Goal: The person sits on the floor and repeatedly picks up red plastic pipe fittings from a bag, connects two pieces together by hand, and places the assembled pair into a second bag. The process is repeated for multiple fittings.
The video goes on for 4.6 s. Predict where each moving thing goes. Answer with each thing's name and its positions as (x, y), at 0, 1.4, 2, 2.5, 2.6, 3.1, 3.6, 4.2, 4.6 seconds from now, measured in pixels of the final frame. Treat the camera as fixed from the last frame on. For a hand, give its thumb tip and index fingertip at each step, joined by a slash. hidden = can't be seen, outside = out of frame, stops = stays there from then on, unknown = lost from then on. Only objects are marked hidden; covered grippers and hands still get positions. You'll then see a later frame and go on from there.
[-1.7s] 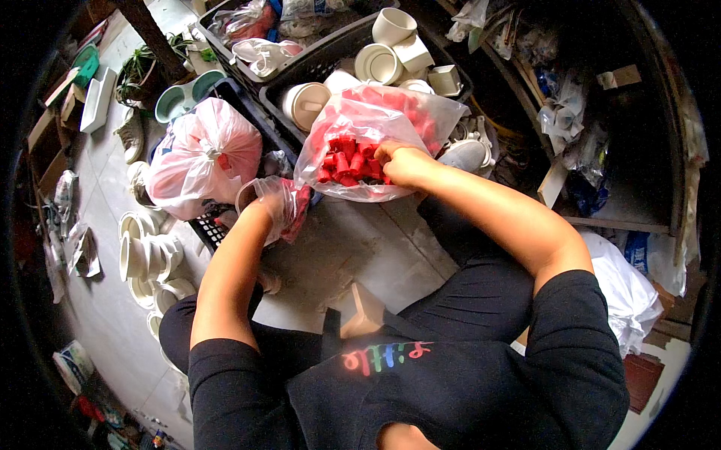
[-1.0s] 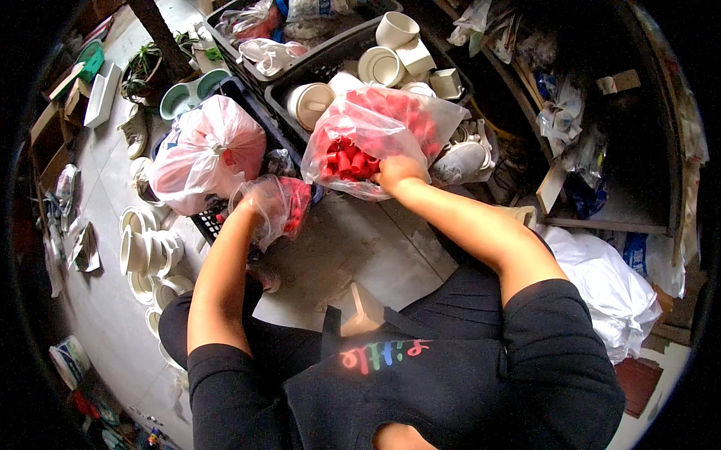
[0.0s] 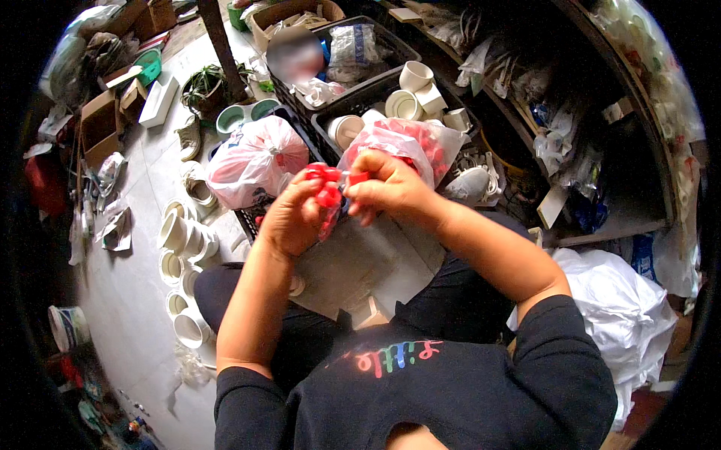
handful of red threaded plugs: (323, 187) (345, 190) (353, 201) (336, 186) stops
red plastic pipe fitting: (357, 179) (387, 163) (382, 169) stops
left hand: (316, 182)/(322, 169) (338, 173)/(341, 166) (357, 171)/(367, 169) (363, 179)/(362, 161) (366, 181)/(363, 163) (365, 177)/(364, 162) (360, 175)/(361, 168) (367, 180)/(364, 160) (367, 179)/(363, 163)
right hand: (351, 190)/(353, 188) (368, 189)/(383, 175) (374, 184)/(385, 171) (387, 193)/(387, 172) (389, 186)/(385, 163) (393, 172)/(388, 155) (391, 180)/(387, 160) (387, 178)/(385, 157) (387, 188)/(383, 159)

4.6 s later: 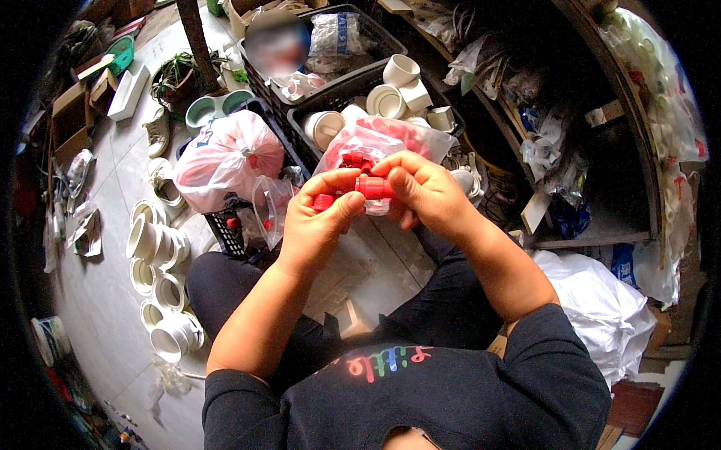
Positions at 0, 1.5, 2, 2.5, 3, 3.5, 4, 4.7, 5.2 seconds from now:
handful of red threaded plugs: (326, 202) (323, 202) (325, 201) (322, 201) (325, 201) (322, 202) (331, 206) (330, 238) (317, 227)
red plastic pipe fitting: (375, 188) (369, 186) (377, 189) (373, 187) (378, 187) (373, 188) (366, 180) (363, 234) (369, 182)
left hand: (360, 195)/(354, 174) (355, 193)/(351, 173) (357, 193)/(354, 173) (356, 192)/(353, 172) (358, 192)/(354, 170) (355, 190)/(351, 169) (363, 195)/(362, 175) (358, 238)/(354, 227) (313, 195)/(325, 213)
right hand: (383, 206)/(378, 171) (381, 205)/(377, 171) (379, 204)/(381, 158) (380, 201)/(378, 159) (377, 202)/(379, 166) (381, 190)/(381, 165) (377, 200)/(369, 180) (366, 245)/(369, 237) (366, 180)/(367, 179)

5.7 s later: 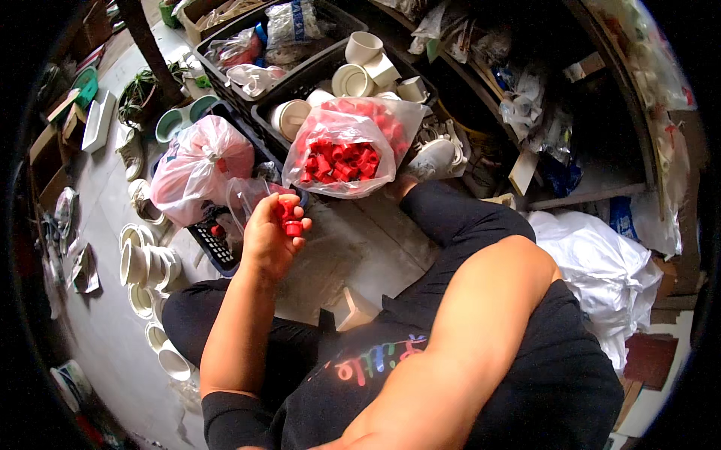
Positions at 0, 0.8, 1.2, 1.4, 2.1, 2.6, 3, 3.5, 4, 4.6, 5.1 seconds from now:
handful of red threaded plugs: (288, 218) (288, 210) (300, 206) (303, 208) (309, 207) (294, 200) (301, 205) (306, 199) (310, 201) (304, 205) (291, 192)
red plastic pipe fitting: hidden hidden hidden hidden hidden (347, 168) (331, 169) (340, 164) (336, 171) (328, 172) (336, 170)
left hand: (264, 199)/(281, 203) (274, 181)/(295, 180) (293, 183)/(306, 178) (297, 185)/(304, 179) (307, 185)/(308, 178) (285, 174)/(295, 174) (288, 177)/(303, 176) (303, 175)/(308, 162) (309, 179)/(317, 162) (309, 180)/(313, 163) (319, 186)/(309, 156)
right hand: (290, 423)/(271, 413) (353, 169)/(354, 157) (340, 141)/(333, 129) (363, 192)/(357, 191) (359, 180)/(364, 177) (343, 147)/(333, 157) (343, 162)/(335, 151) (352, 168)/(343, 142) (353, 180)/(345, 158) (352, 176)/(340, 163) (342, 182)/(342, 157)

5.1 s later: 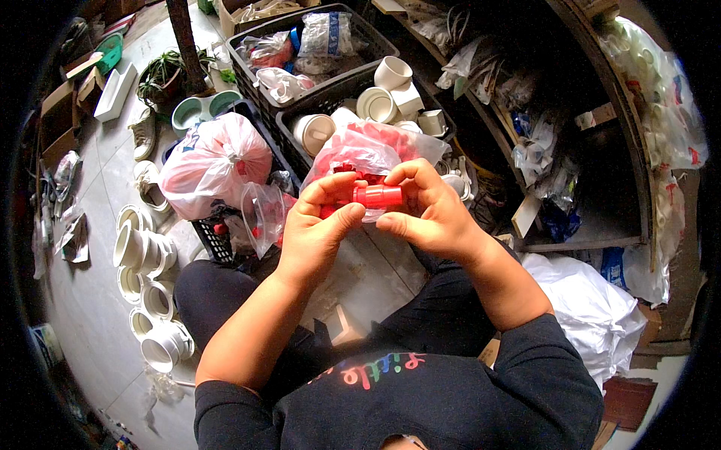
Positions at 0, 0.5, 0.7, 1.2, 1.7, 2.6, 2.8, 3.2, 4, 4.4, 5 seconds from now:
handful of red threaded plugs: (331, 209) (332, 210) (333, 210) (331, 209) (332, 211) (333, 211) (333, 211) (332, 212) (308, 201) (313, 189) (316, 184)
left hand: (360, 209)/(354, 178) (362, 213)/(354, 179) (362, 213)/(353, 179) (359, 214)/(351, 180) (362, 214)/(352, 182) (361, 213)/(350, 181) (361, 212)/(352, 182) (359, 210)/(349, 182) (293, 173)/(309, 176) (315, 188)/(310, 176) (316, 180)/(316, 172)
right hand: (385, 211)/(388, 186) (388, 216)/(388, 181) (385, 213)/(389, 179) (383, 213)/(381, 177) (388, 213)/(390, 169) (389, 206)/(390, 172) (389, 201)/(390, 168) (384, 216)/(386, 176) (408, 163)/(408, 169) (379, 172)/(379, 174) (376, 221)/(378, 216)

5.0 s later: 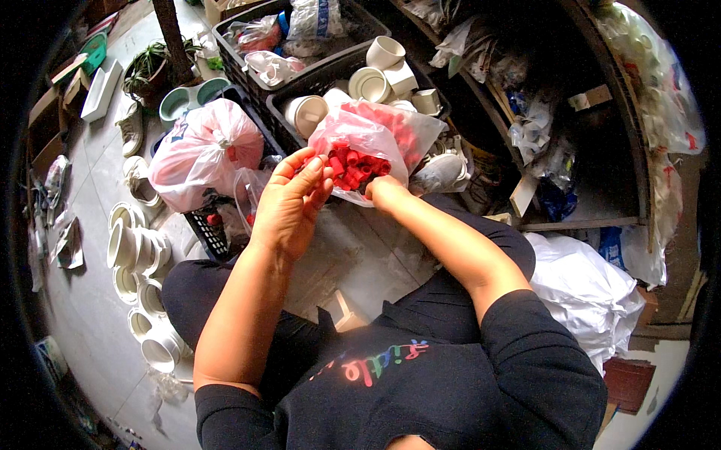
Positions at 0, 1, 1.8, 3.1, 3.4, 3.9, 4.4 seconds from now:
handful of red threaded plugs: (312, 164) (331, 168) (348, 177) (349, 177) stops
left hand: (312, 160)/(312, 151) (324, 167)/(329, 153) (353, 182)/(352, 159) (351, 182)/(355, 164) stops
right hand: (373, 202)/(374, 197) (388, 182)/(374, 168) (384, 186)/(380, 161) (377, 183)/(377, 148) (377, 183)/(374, 161) (381, 184)/(377, 146) (378, 189)/(379, 148)

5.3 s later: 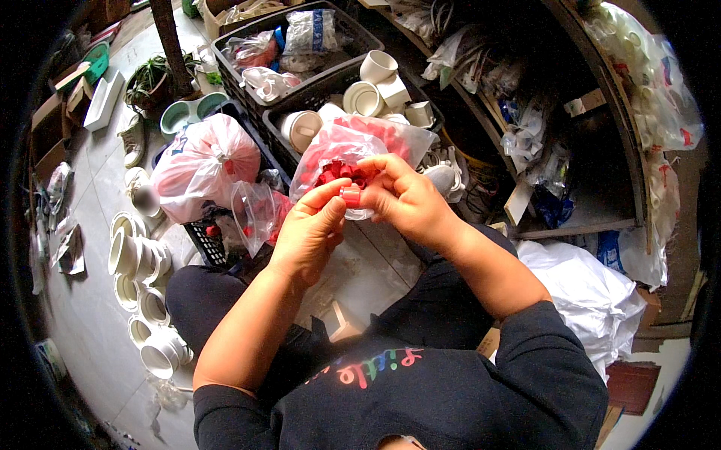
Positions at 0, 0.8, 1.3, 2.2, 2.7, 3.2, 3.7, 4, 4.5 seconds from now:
large clear plastic bag of red fittings: (357, 148) (357, 148) (357, 148) (353, 155) (362, 164) (354, 163) stops
handful of red threaded plugs: (341, 195) (351, 214) hidden hidden hidden hidden hidden hidden hidden
red plastic pipe fitting: (354, 197) (360, 214) (335, 179) hidden hidden hidden hidden hidden hidden
red plastic pipe fitting: hidden hidden hidden hidden hidden hidden (363, 187) (377, 164) hidden
left hand: (340, 197)/(348, 183) (355, 220)/(357, 207) (335, 219)/(330, 213) (335, 207)/(337, 200) (332, 221)/(337, 217) (328, 220)/(332, 209) (334, 211)/(330, 198) (310, 208)/(308, 200) (291, 187)/(290, 175)
right hand: (361, 212)/(362, 172) (363, 222)/(371, 226) (332, 180)/(344, 185) (359, 136)/(359, 125) (391, 215)/(388, 216) (365, 197)/(365, 195) (375, 170)/(357, 180) (382, 160)/(373, 162) (376, 169)/(370, 160)

